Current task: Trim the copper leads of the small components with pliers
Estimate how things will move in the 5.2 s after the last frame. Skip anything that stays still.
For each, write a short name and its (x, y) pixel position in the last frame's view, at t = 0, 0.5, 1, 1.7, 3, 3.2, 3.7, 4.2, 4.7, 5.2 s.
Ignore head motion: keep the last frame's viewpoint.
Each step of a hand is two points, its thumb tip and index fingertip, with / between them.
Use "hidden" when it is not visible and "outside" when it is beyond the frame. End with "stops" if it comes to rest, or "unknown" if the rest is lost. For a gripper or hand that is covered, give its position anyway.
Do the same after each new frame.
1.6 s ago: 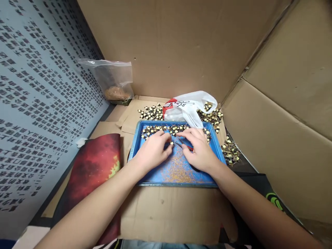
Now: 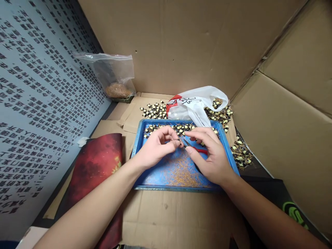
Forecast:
small yellow and black component with copper leads: (179, 143) (186, 143) (186, 142) (187, 146) (186, 144) (186, 145) (185, 143) (185, 143) (184, 140) (184, 139)
left hand: (184, 143)/(176, 142) (187, 144)/(188, 143) (190, 147)/(188, 146) (189, 146)/(188, 148) (188, 145)/(189, 147) (191, 148)/(188, 154) (187, 144)/(182, 152) (189, 146)/(184, 153) (186, 142)/(183, 149) (188, 143)/(187, 146)
right hand: (189, 147)/(184, 135) (191, 145)/(189, 141) (191, 146)/(183, 138) (192, 148)/(191, 148) (191, 143)/(192, 146) (191, 144)/(192, 147) (191, 145)/(193, 150) (194, 143)/(196, 148) (196, 141)/(193, 140) (194, 137)/(192, 139)

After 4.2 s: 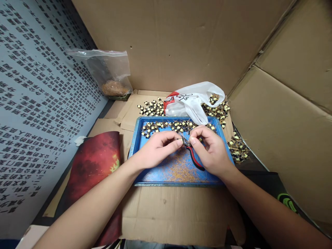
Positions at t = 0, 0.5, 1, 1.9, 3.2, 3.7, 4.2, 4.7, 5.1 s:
left hand: (185, 142)/(181, 149) (183, 138)/(180, 145) (185, 139)/(184, 142) (185, 139)/(180, 145) (184, 142)/(178, 148) (184, 143)/(179, 149) (183, 140)/(176, 148) (182, 140)/(178, 151) (184, 142)/(180, 151)
right hand: (191, 139)/(193, 144) (192, 137)/(189, 136) (191, 133)/(189, 135) (192, 139)/(190, 140) (188, 139)/(190, 145) (188, 139)/(190, 145) (187, 140)/(183, 140) (182, 144)/(183, 145) (182, 144)/(184, 146)

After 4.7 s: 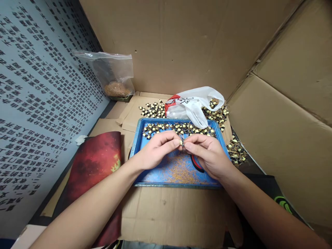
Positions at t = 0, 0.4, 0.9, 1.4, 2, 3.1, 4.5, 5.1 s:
left hand: (184, 142)/(179, 152) (185, 143)/(181, 152) (183, 143)/(173, 152) (179, 147)/(170, 153) (179, 140)/(171, 150) (180, 146)/(168, 150) (185, 143)/(173, 152) (186, 144)/(174, 153)

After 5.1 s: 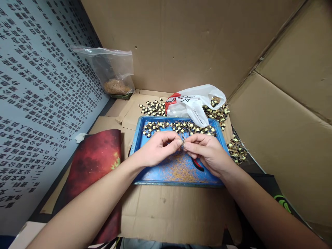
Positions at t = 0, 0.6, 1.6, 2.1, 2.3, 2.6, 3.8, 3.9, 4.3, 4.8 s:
left hand: (186, 142)/(174, 151) (186, 142)/(176, 152) (187, 143)/(178, 153) (188, 144)/(175, 153) (190, 147)/(175, 153) (190, 148)/(176, 155) (187, 145)/(176, 158) (186, 144)/(174, 157) stops
right hand: (182, 145)/(184, 146) (183, 147)/(186, 146) (184, 146)/(188, 147) (189, 146)/(189, 139) (194, 145)/(185, 137) (197, 143)/(185, 138) (193, 146)/(185, 140) (192, 147)/(184, 140) (190, 147)/(185, 149) (190, 147)/(184, 144)

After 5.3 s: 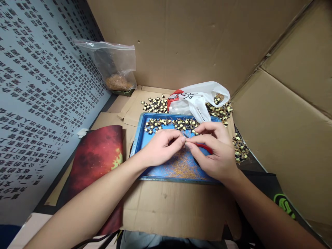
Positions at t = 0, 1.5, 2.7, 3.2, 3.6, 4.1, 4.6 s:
small yellow and black component with copper leads: (184, 142) (184, 139) (183, 136) (180, 135) (181, 136) stops
left hand: (188, 139)/(180, 149) (184, 138)/(177, 146) (183, 134)/(175, 143) (182, 134)/(176, 144) stops
right hand: (190, 142)/(187, 142) (190, 141)/(192, 144) (190, 141)/(187, 135) (196, 142)/(194, 136) (196, 138)/(196, 138) (195, 137)/(196, 138) (194, 141)/(196, 144)

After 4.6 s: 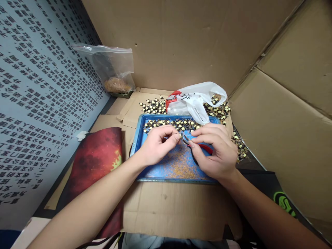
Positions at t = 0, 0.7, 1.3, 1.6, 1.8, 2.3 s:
right hand: (192, 141)/(194, 144) (188, 141)/(192, 140) (185, 141)/(184, 138) (187, 140)/(189, 145) (187, 140)/(191, 145) (194, 137)/(195, 142)

